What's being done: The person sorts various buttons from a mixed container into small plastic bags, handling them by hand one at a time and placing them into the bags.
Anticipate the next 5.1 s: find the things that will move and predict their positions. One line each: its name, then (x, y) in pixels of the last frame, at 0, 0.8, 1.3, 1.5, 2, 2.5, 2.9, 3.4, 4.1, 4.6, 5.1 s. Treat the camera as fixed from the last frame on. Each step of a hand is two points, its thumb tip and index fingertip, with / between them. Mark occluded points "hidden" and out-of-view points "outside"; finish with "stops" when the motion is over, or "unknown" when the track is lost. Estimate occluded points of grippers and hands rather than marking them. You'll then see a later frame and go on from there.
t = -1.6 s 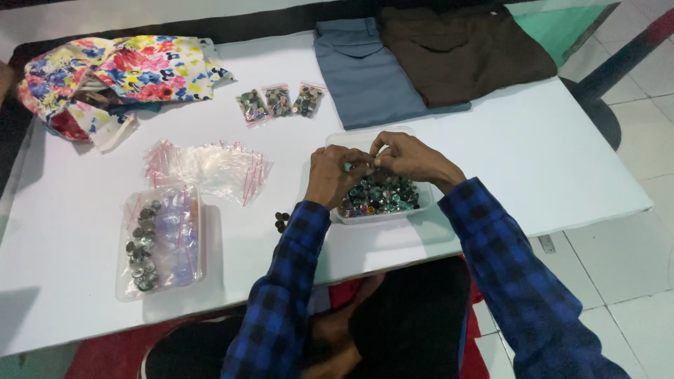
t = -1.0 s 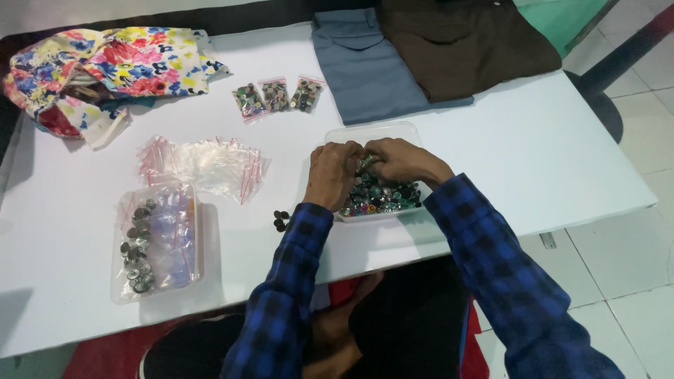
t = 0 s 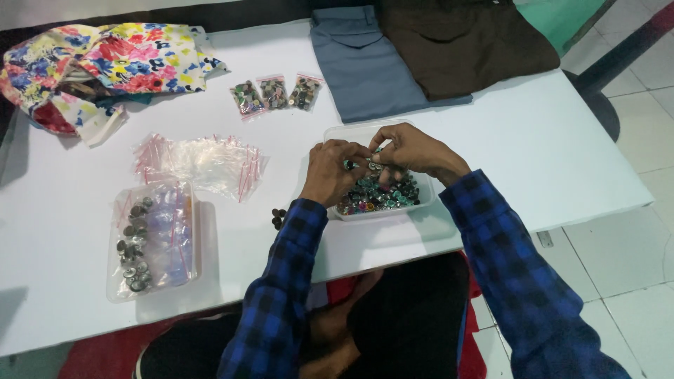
dark round button: hidden (368, 158) (364, 149) (359, 146) (356, 147) (356, 147) (356, 147) (357, 147) (355, 146) (360, 146) (291, 206)
dark round button: hidden hidden hidden hidden hidden hidden hidden hidden hidden (367, 148) (308, 213)
left hand: (366, 169)/(371, 158) (366, 164)/(368, 159) (361, 154)/(366, 149) (355, 148)/(359, 146) (354, 152)/(357, 148) (354, 151)/(357, 147) (352, 151)/(356, 147) (354, 150)/(357, 147) (353, 149)/(355, 147) (356, 149)/(360, 145) (289, 211)/(289, 210)
right hand: (375, 161)/(370, 157) (376, 166)/(370, 160) (377, 163)/(372, 164) (375, 160)/(368, 156) (368, 165)/(369, 162) (375, 164)/(369, 158) (374, 162)/(363, 148) (382, 165)/(375, 162) (380, 169)/(375, 163) (371, 154)/(365, 146) (314, 213)/(307, 209)

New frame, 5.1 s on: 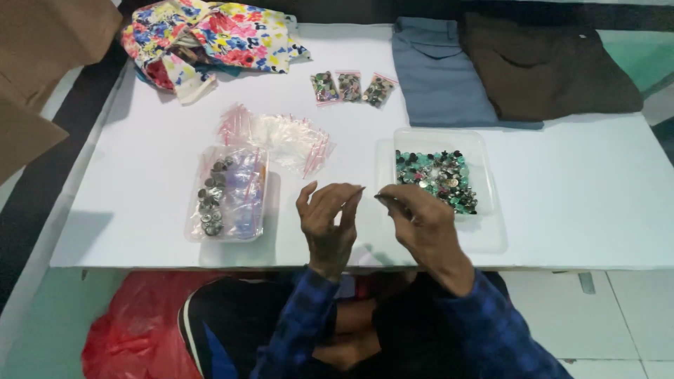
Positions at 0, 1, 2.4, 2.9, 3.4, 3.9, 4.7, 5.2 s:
small clear zip bag: hidden hidden (301, 162) (301, 167) (315, 186) (321, 208) (328, 217) (352, 238)
left hand: (359, 193)/(361, 191) (303, 208)/(302, 193) (292, 201)/(287, 182) (305, 189)/(286, 177) (314, 183)/(306, 178) (346, 203)/(328, 197) (316, 226)/(329, 212) (347, 254)/(354, 240)
right hand: (383, 199)/(379, 193) (324, 201)/(316, 191) (316, 163)/(311, 159) (320, 142)/(308, 141) (339, 190)/(334, 188) (343, 207)/(339, 208) (359, 222)/(336, 220) (369, 256)/(363, 256)

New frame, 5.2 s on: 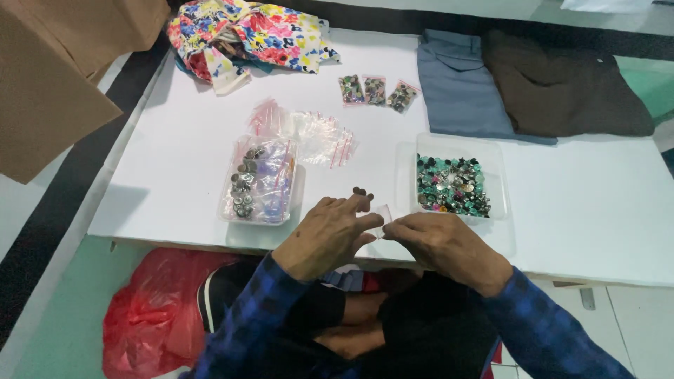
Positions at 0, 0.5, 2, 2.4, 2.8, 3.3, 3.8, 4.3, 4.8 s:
small clear zip bag: (379, 222) (375, 263) (333, 198) (340, 191) (345, 189) (332, 189) (336, 189) (343, 192) (326, 187)
left hand: (372, 237)/(379, 225) (360, 280)/(372, 274) (326, 203)/(325, 197) (332, 197)/(332, 185) (343, 194)/(344, 184) (327, 190)/(326, 179) (330, 191)/(330, 179) (342, 192)/(341, 180) (320, 189)/(318, 175)
right hand: (395, 239)/(389, 238) (394, 276)/(383, 271) (377, 193)/(362, 188) (376, 184)/(366, 182) (357, 186)/(346, 176) (372, 199)/(366, 195) (372, 183)/(368, 182) (354, 179)/(341, 166) (362, 191)/(350, 192)

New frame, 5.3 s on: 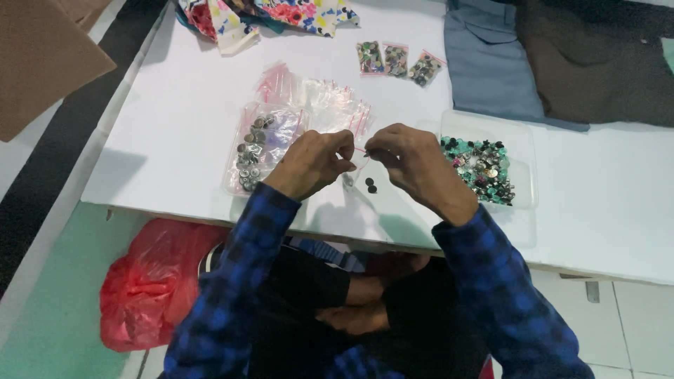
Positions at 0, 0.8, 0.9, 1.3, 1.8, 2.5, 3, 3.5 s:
small clear zip bag: (353, 168) (344, 166) (344, 165) (352, 169) (367, 173) (363, 186) (283, 147) (258, 129)
small bunch of dark buttons: (371, 185) (374, 175) (377, 162) (348, 180) (364, 189) (364, 193) (286, 157) (257, 136)
left hand: (348, 168)/(348, 154) (336, 164)/(336, 153) (337, 163)/(337, 153) (349, 167)/(348, 154) (373, 180)/(360, 128) (361, 175)/(352, 171) (282, 143)/(286, 133) (261, 122)/(253, 90)
right hand: (373, 155)/(362, 149) (376, 177)/(370, 171) (379, 163)/(373, 156) (362, 152)/(361, 133) (375, 177)/(374, 125) (372, 174)/(364, 171) (321, 137)/(319, 137) (276, 143)/(274, 123)

